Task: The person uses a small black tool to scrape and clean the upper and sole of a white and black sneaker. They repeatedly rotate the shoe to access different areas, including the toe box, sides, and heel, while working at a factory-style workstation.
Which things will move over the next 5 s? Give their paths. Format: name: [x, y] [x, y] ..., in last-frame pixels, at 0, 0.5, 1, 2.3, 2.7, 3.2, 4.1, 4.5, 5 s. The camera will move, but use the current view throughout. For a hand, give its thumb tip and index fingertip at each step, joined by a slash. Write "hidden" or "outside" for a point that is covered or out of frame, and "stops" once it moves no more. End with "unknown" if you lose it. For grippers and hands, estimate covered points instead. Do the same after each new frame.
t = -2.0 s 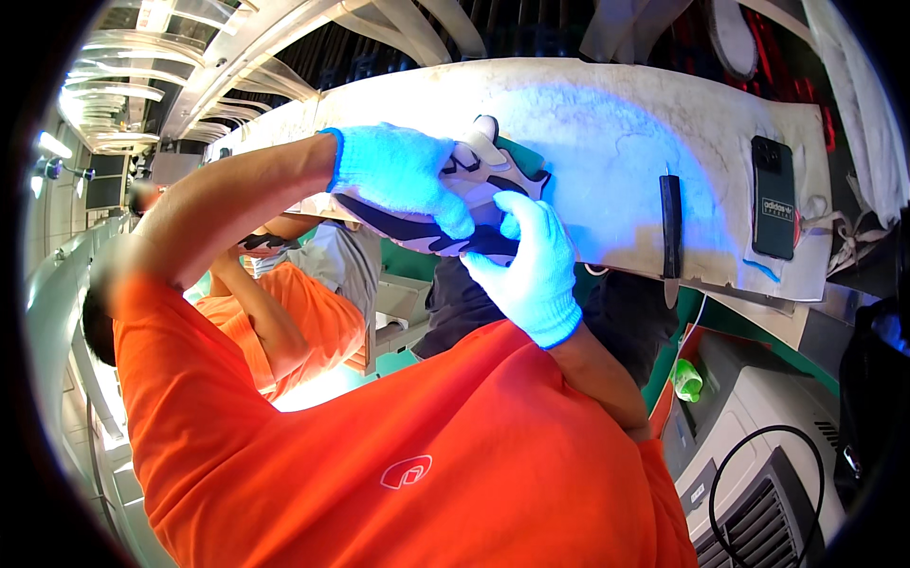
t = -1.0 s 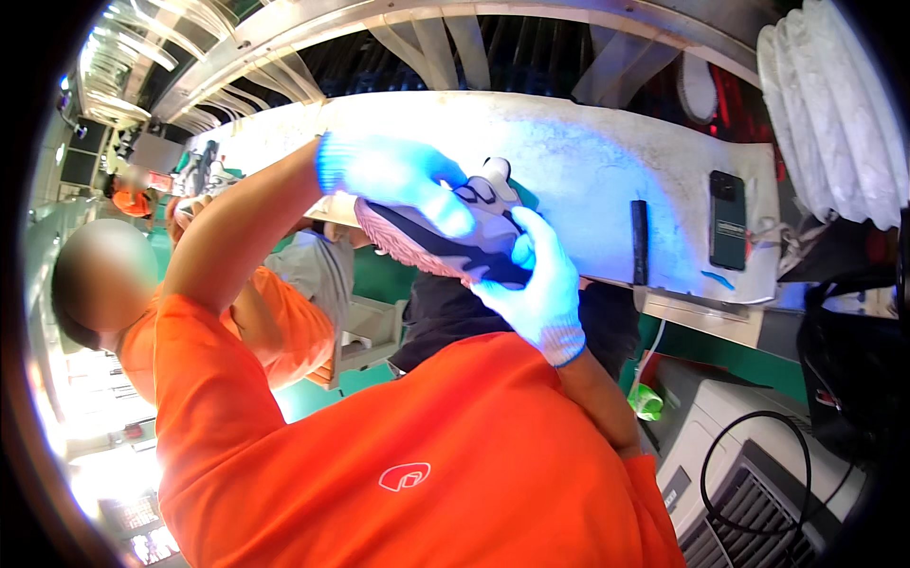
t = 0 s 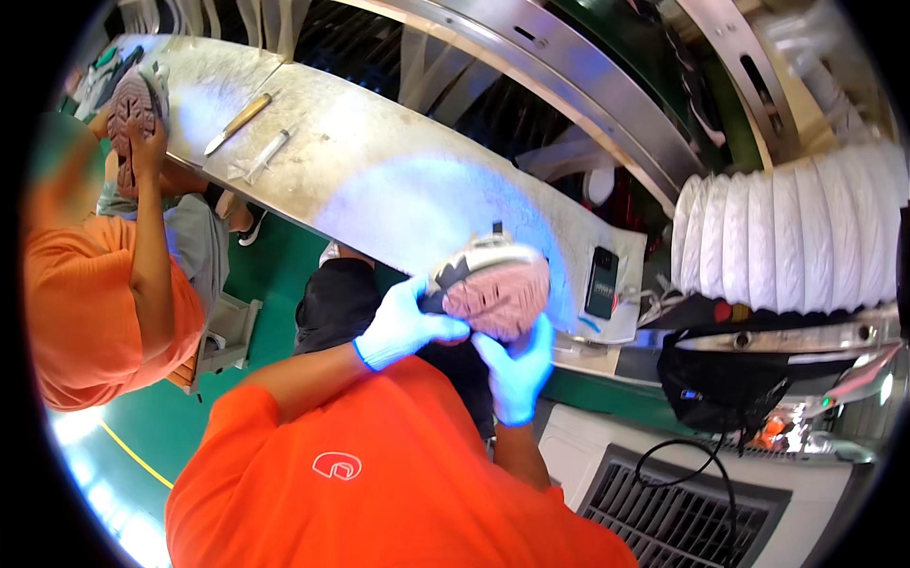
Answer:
white and black sneaker: [491, 287] [445, 292] [438, 279] [483, 310] [482, 305] [474, 314] [485, 293] [466, 259] [474, 269]
left hand: [465, 326]/[453, 297] [444, 361]/[413, 314] [428, 371]/[426, 347] [476, 400]/[481, 357] [478, 400]/[482, 357] [473, 377]/[488, 321] [470, 360]/[480, 328] [495, 333]/[515, 299] [459, 288]/[491, 232]
right hand: [477, 336]/[528, 297] [418, 329]/[449, 280] [403, 367]/[453, 291] [478, 389]/[502, 347] [501, 391]/[504, 357] [483, 377]/[509, 351] [476, 375]/[482, 349] [499, 340]/[519, 310] [470, 315]/[496, 274]

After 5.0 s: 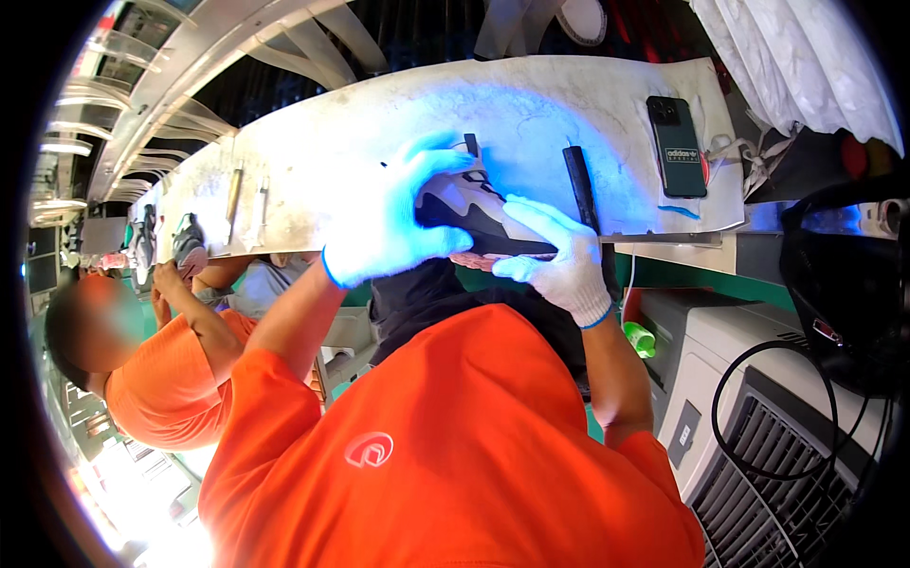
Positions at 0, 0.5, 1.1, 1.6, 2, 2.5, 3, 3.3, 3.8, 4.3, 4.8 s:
white and black sneaker: [472, 213] [471, 212] [445, 185] [449, 214] [479, 166] [484, 150] [480, 165] [482, 122] [454, 280] [467, 302] [458, 307]
left hand: [462, 245]/[466, 162] [463, 260]/[447, 228] [480, 263]/[459, 220] [388, 207]/[386, 165] [410, 229]/[418, 135] [465, 190]/[447, 103] [443, 201]/[467, 107] [521, 228]/[442, 105] [474, 336]/[445, 259] [472, 361]/[454, 299] [459, 355]/[435, 332]
right hand: [496, 266]/[511, 202] [496, 265]/[507, 201] [473, 232]/[487, 207] [525, 206]/[542, 184] [527, 111]/[494, 125] [509, 142]/[519, 24] [487, 153]/[478, 83] [517, 80]/[531, 62] [444, 375]/[441, 322] [464, 362]/[468, 316] [471, 373]/[462, 329]

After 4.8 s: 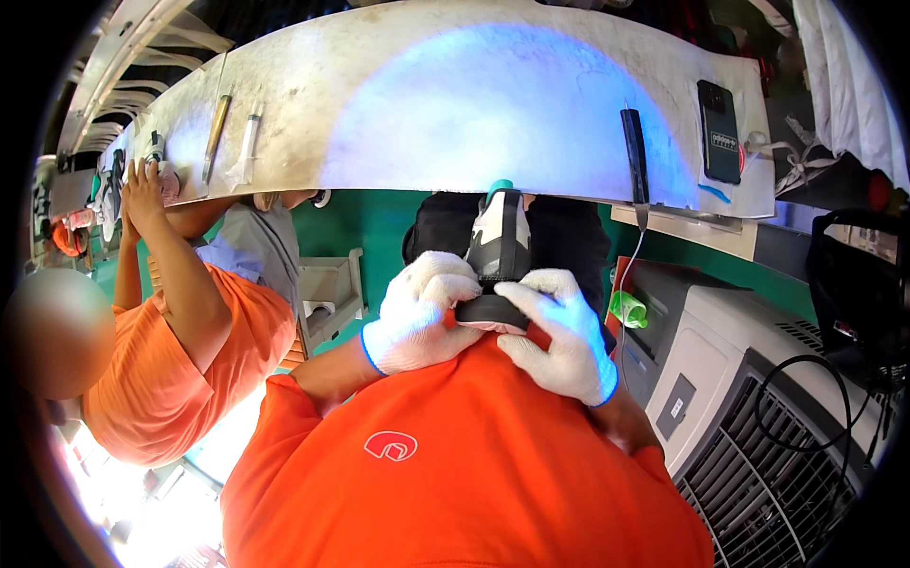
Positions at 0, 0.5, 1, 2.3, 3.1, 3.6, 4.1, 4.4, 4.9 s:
white and black sneaker: [496, 263] [488, 256] [493, 251] [480, 231] [436, 233] [360, 201] [353, 184] [354, 163] [380, 150]
black-handled scraping knife: [636, 165] [636, 165] [636, 165] hidden hidden [602, 125] [373, 108] [426, 143] [431, 123]
left hand: [490, 317]/[474, 290] [479, 320]/[452, 286] [484, 316]/[449, 275] [505, 318]/[436, 203] [472, 310]/[366, 224] [374, 283]/[295, 173] [383, 260]/[306, 127] [372, 243]/[299, 123] [405, 240]/[337, 100]
right hand: [506, 338]/[504, 289] [484, 324]/[493, 286] [487, 318]/[502, 271] [479, 345]/[540, 148] [444, 325]/[518, 171] [579, 123]/[596, 106] outside/[403, 0] [483, 12]/[451, 40] outside/[454, 14]

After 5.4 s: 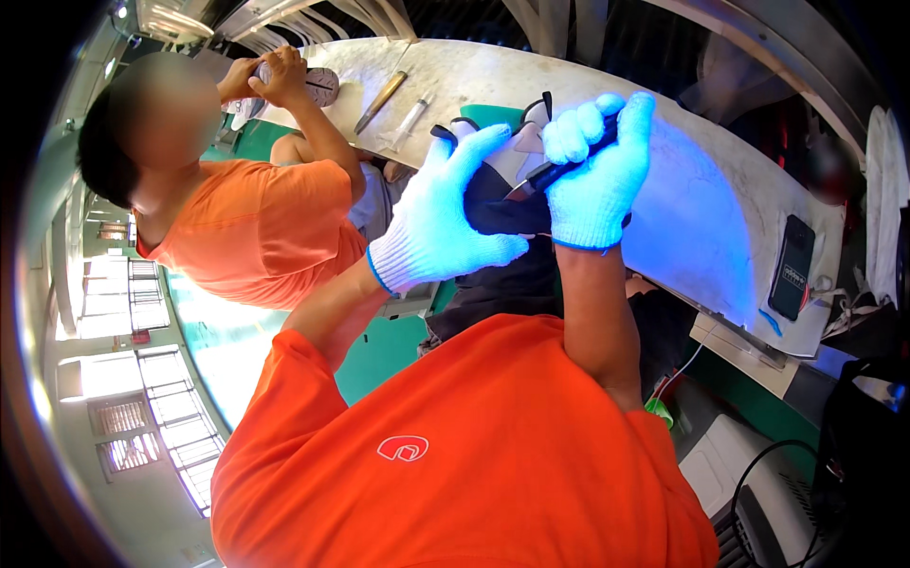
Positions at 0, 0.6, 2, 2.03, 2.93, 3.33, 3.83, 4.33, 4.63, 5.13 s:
white and black sneaker: [505, 173] [526, 176] [527, 169] [525, 169] [542, 173] [552, 179] [561, 185] [572, 167] [593, 192] [605, 191]
black-handled scraping knife: [560, 163] [595, 180] [583, 148] [580, 147] [579, 147] [625, 138] [671, 219] [663, 207] [692, 195] [684, 213]
left hand: [510, 241]/[497, 132] [508, 243]/[495, 134] [506, 203]/[506, 142] [505, 198]/[505, 140] [553, 218]/[551, 156] [540, 209]/[546, 151] [565, 220]/[578, 173] [565, 223]/[589, 142] [517, 201]/[527, 144] [583, 238]/[632, 144]
right hand: [652, 102]/[604, 113] [679, 115]/[636, 127] [551, 82]/[557, 97] [544, 84]/[553, 97] [591, 55]/[586, 80] [643, 76]/[632, 101] [664, 177]/[663, 183] [650, 162]/[650, 164] [656, 160]/[655, 156] [656, 156]/[663, 165]

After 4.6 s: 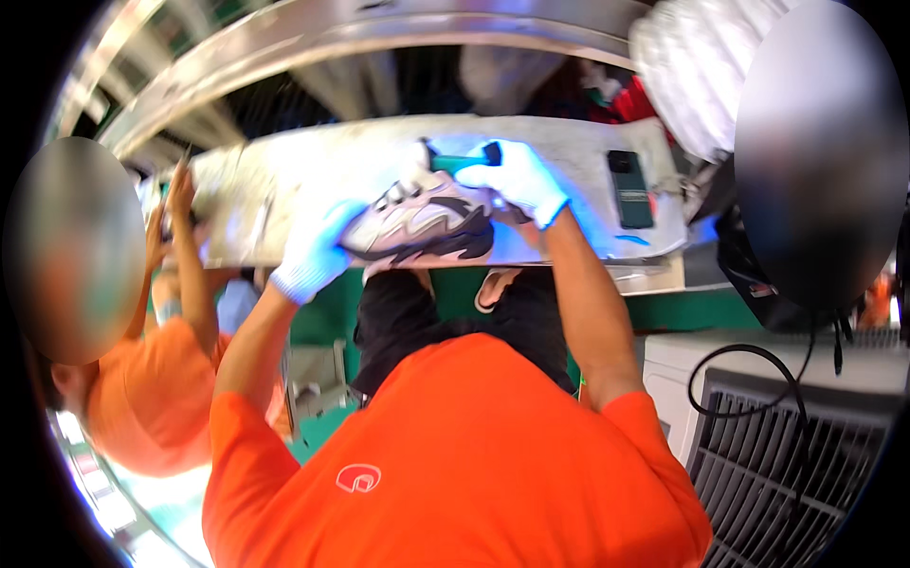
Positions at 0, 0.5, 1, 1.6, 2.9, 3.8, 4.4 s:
black-handled scraping knife: [505, 182] [505, 199] [460, 190] [481, 186] hidden [513, 248] [488, 262]
left hand: [368, 256]/[358, 205] [431, 260]/[438, 167] [441, 252]/[442, 165] [447, 249]/[447, 162] [436, 265]/[432, 187] [435, 248]/[402, 159] [446, 271]/[404, 177]
right hand: [463, 170]/[463, 168] [462, 167]/[472, 171] [493, 110]/[468, 139] [520, 117]/[496, 143] [444, 252]/[474, 213] [533, 188]/[524, 211] [509, 202]/[497, 217]

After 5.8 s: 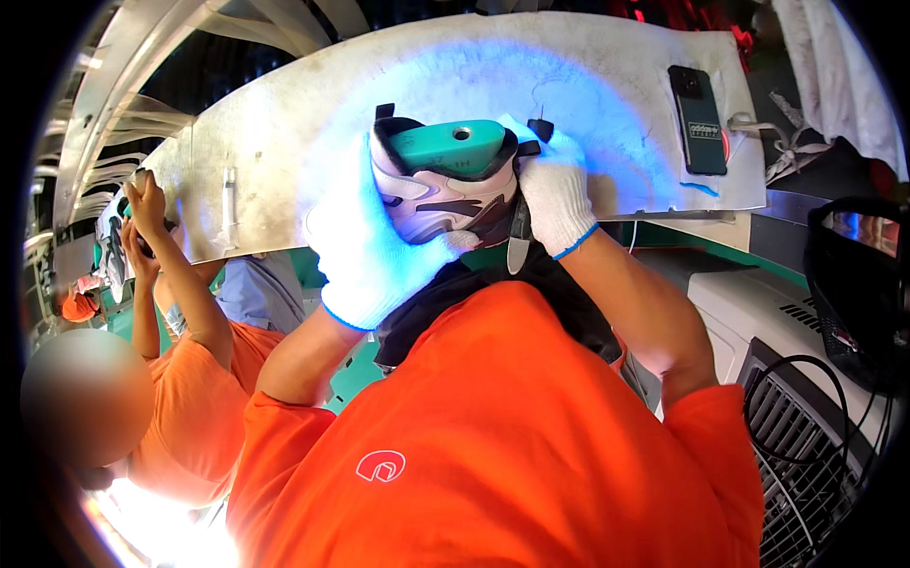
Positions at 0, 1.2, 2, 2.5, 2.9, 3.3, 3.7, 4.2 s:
white and black sneaker: [444, 177] [414, 198] [412, 226] [418, 220] [444, 121] [447, 100] [449, 102] [444, 139]
black-handled scraping knife: [526, 199] [513, 187] [496, 171] [382, 124] [568, 122] [551, 161] [524, 152] hidden
left hand: [465, 238]/[391, 130] [437, 243]/[366, 160] [443, 253]/[398, 204] [453, 254]/[401, 186] [477, 161]/[400, 67] [422, 150]/[423, 51] [425, 154]/[426, 56] [430, 175]/[407, 115]
right hand: [509, 126]/[505, 147] [515, 119]/[494, 130] [458, 140]/[443, 150] [372, 145]/[383, 139] [542, 75]/[555, 83] [521, 157]/[544, 152] [500, 162]/[523, 153] [523, 152]/[553, 89]

